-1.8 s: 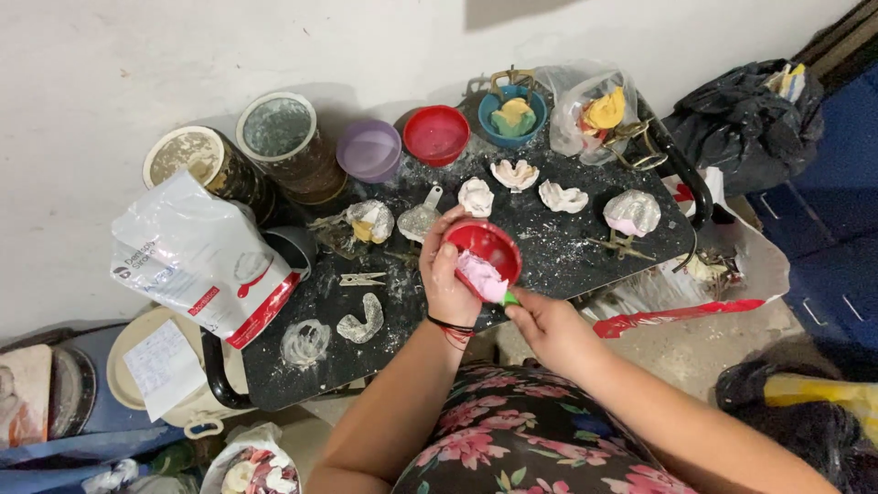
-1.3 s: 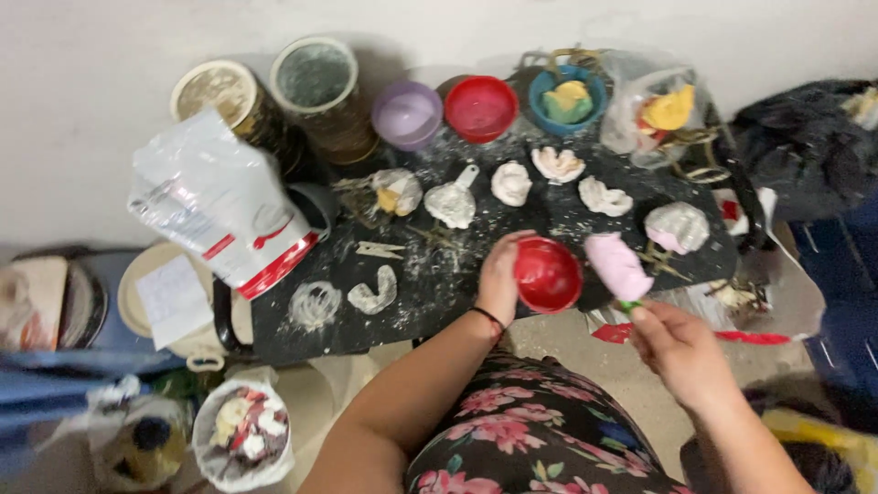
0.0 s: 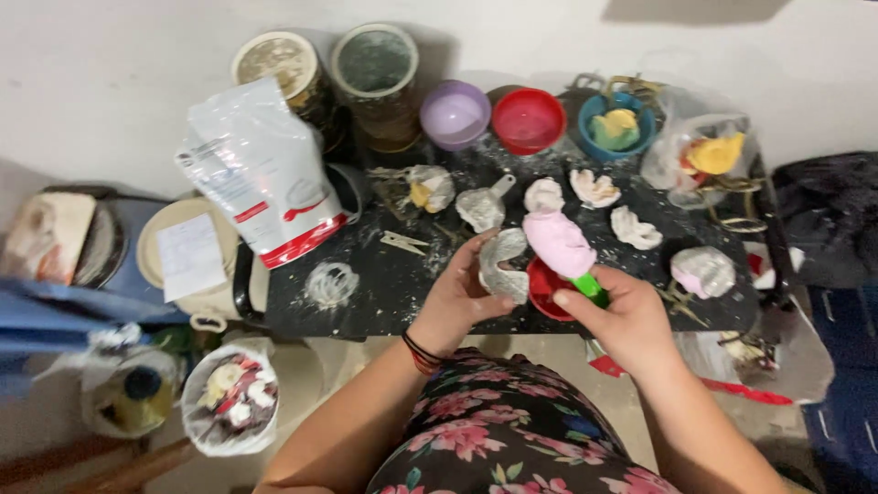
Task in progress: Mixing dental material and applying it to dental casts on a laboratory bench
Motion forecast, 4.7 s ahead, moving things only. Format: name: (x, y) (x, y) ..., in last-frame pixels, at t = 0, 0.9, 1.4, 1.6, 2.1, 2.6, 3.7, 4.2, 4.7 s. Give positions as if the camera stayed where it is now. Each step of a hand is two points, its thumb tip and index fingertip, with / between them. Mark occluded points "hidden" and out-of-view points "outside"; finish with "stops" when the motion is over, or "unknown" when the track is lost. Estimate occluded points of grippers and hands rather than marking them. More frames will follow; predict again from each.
green spatula: (586, 283) (654, 262) (613, 265) (614, 273) (614, 253) (591, 254) (610, 254) (606, 250) (618, 256)
foil-covered impression tray: (501, 265) (572, 252) (565, 251) (569, 252) (564, 256) (564, 272) (551, 302) (537, 296) (535, 280)
left hand: (519, 300)/(498, 230) (580, 297)/(563, 214) (576, 307)/(558, 213) (575, 304)/(561, 219) (574, 302)/(559, 215) (571, 317)/(565, 231) (554, 351)/(562, 241) (539, 348)/(537, 235) (535, 309)/(533, 240)
right hand: (555, 297)/(565, 280) (663, 273)/(659, 233) (615, 300)/(628, 272) (606, 307)/(625, 276) (642, 292)/(642, 256) (633, 291)/(624, 255) (633, 277)/(633, 247) (633, 278)/(633, 246) (671, 301)/(654, 265)

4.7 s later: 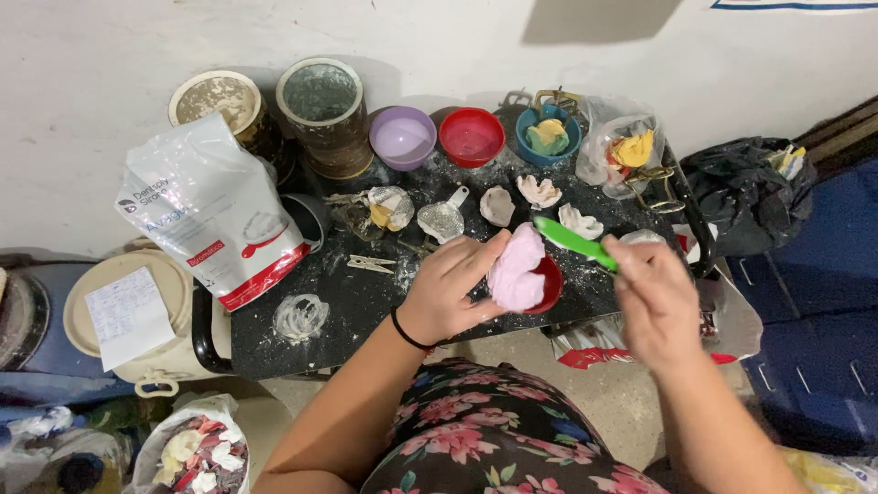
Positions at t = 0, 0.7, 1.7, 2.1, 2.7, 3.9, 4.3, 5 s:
green spatula: (576, 244) (586, 263) (590, 246) (543, 259) (548, 280) stops
foil-covered impression tray: (516, 269) (498, 244) (512, 275) (516, 280) (532, 271) (678, 284) (661, 288) (670, 286)
left hand: (513, 302)/(504, 237) (517, 289)/(485, 205) (521, 330)/(515, 243) (521, 339)/(509, 245) (538, 323)/(529, 227) (529, 298)/(505, 291) (512, 295)/(491, 309) (481, 279)/(478, 272)
right hand: (628, 276)/(609, 246) (608, 275)/(615, 292) (596, 289)/(601, 252) (557, 298)/(560, 263) (543, 320)/(571, 250) (735, 338)/(689, 237) (706, 337)/(677, 251) (716, 329)/(683, 250)

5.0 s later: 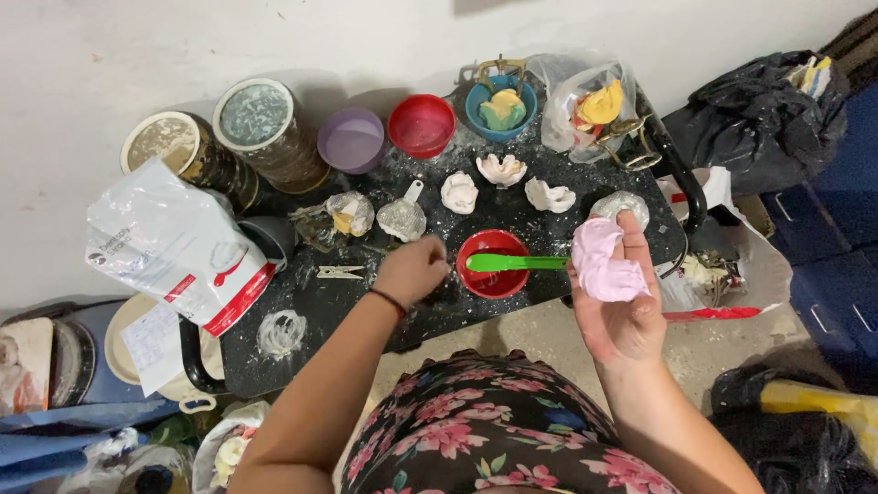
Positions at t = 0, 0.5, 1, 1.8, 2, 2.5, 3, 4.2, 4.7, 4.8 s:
foil-covered impression tray: (605, 261) (617, 253) (681, 246) (706, 238) (705, 238) (699, 230) (518, 153) (459, 216) (463, 223) (462, 223)
metal articulator with yellow and green dental cast: (501, 103) (501, 103) (501, 103) (503, 77) (501, 79) (496, 81) (456, 178) (399, 222) stops
left hand: (448, 270)/(447, 262) (468, 279)/(451, 272) (497, 88)/(493, 27) (512, 87)/(488, 74) (513, 88)/(486, 74) (493, 67)/(481, 70) (431, 151)/(437, 149) (393, 212)/(398, 201) (396, 218)/(400, 225) (396, 218)/(401, 221)
right hand: (648, 305)/(622, 218) (670, 294)/(626, 205) (737, 286)/(680, 194) (758, 278)/(703, 194) (754, 281)/(703, 193) (738, 267)/(708, 189) (510, 221)/(502, 104) (471, 263)/(436, 174) (477, 271)/(444, 181) (478, 272)/(445, 182)

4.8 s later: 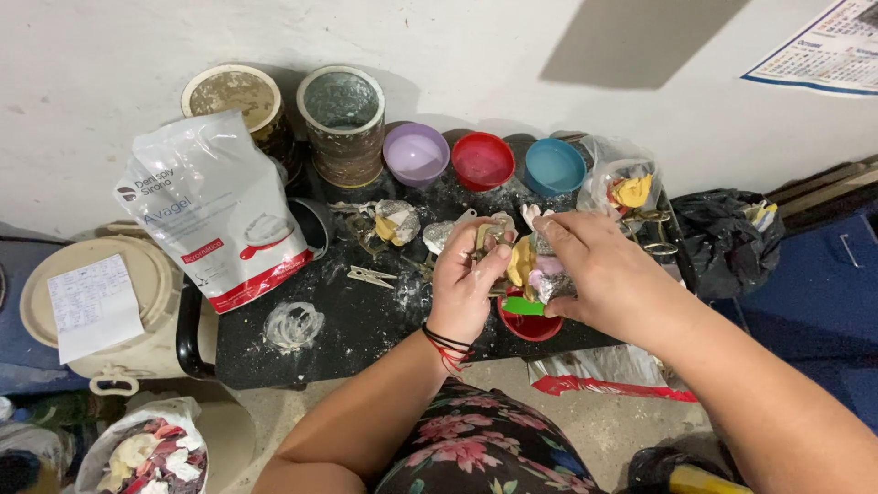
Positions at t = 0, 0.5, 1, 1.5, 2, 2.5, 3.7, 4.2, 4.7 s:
foil-covered impression tray: (549, 266) (559, 261) (562, 271) (556, 248) (543, 240) (584, 245) (595, 256) (588, 256) (513, 298)
metal articulator with yellow and green dental cast: (509, 254) (513, 256) (524, 260) (543, 262) (536, 256) (547, 254) (551, 260) (543, 261) (521, 248)
left hand: (509, 247)/(503, 250) (503, 229)/(503, 240) (451, 213)/(503, 207) (527, 255)/(517, 205) (495, 203)/(506, 219) (537, 249)/(499, 226) (553, 254)/(512, 225) (538, 250)/(500, 229) (501, 229)/(530, 212)
right hand: (549, 314)/(544, 225) (557, 339)/(558, 207) (557, 303)/(638, 276) (565, 282)/(646, 265) (608, 319)/(647, 295) (572, 356)/(676, 298) (598, 392)/(686, 321) (602, 392)/(709, 321) (671, 341)/(682, 278)

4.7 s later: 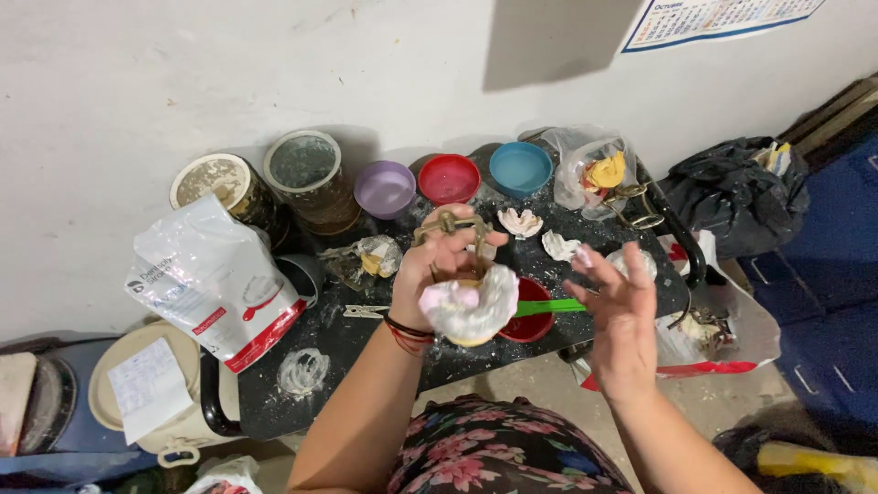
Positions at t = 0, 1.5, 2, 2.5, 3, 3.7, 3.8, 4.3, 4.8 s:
foil-covered impression tray: (469, 305) (496, 328) (475, 329) (481, 321) (490, 307) (494, 359) (492, 361) (491, 341) (498, 314)
metal articulator with yellow and green dental cast: (458, 257) (482, 295) (468, 282) (476, 263) (475, 258) (500, 303) (500, 306) (491, 289) (491, 259)
left hand: (439, 243)/(470, 220) (475, 306)/(498, 305) (470, 275)/(496, 256) (475, 271)/(503, 233) (468, 271)/(495, 227) (505, 308)/(537, 303) (506, 307)/(538, 306) (501, 286)/(528, 273) (479, 272)/(517, 234)
right hand: (622, 315)/(628, 249) (639, 388)/(616, 269) (502, 417)/(521, 331) (489, 381)/(536, 285) (545, 370)/(563, 261) (634, 329)/(568, 323) (642, 342)/(573, 331) (622, 378)/(584, 341) (542, 382)/(550, 294)

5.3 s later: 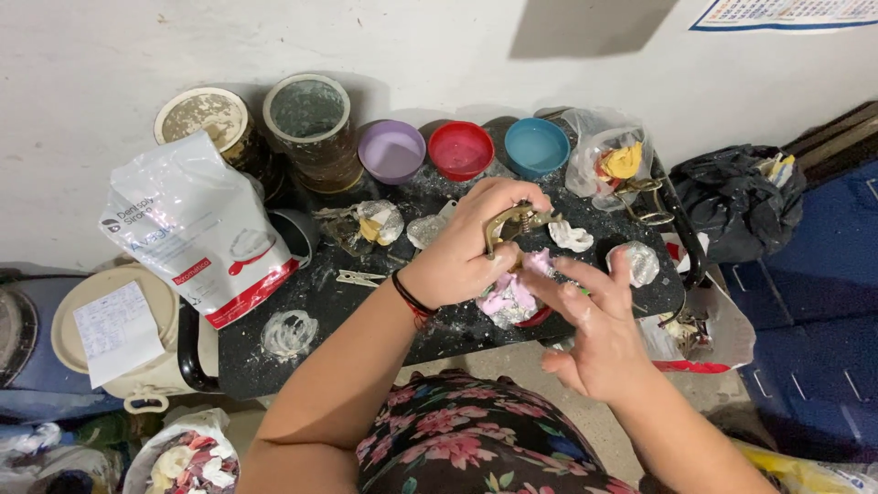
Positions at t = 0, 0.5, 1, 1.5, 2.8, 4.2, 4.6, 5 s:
foil-covered impression tray: (513, 291) (509, 284) (465, 232) (409, 239) (344, 313) (356, 318) stops
metal articulator with yellow and green dental cast: (510, 233) (485, 231) (446, 226) (392, 239) (309, 332) (319, 332) stops
left hand: (504, 244)/(547, 201) (502, 239)/(520, 196) (400, 175)/(452, 189) (334, 195)/(367, 196) (326, 350)/(284, 324) (541, 316)/(535, 246) stops
right hand: (537, 368)/(557, 275) (550, 369)/(588, 275) (614, 338)/(639, 272) (577, 320)/(614, 266) (560, 351)/(552, 355) (574, 355)/(572, 354) (601, 343)/(604, 321) (559, 347)/(556, 346)

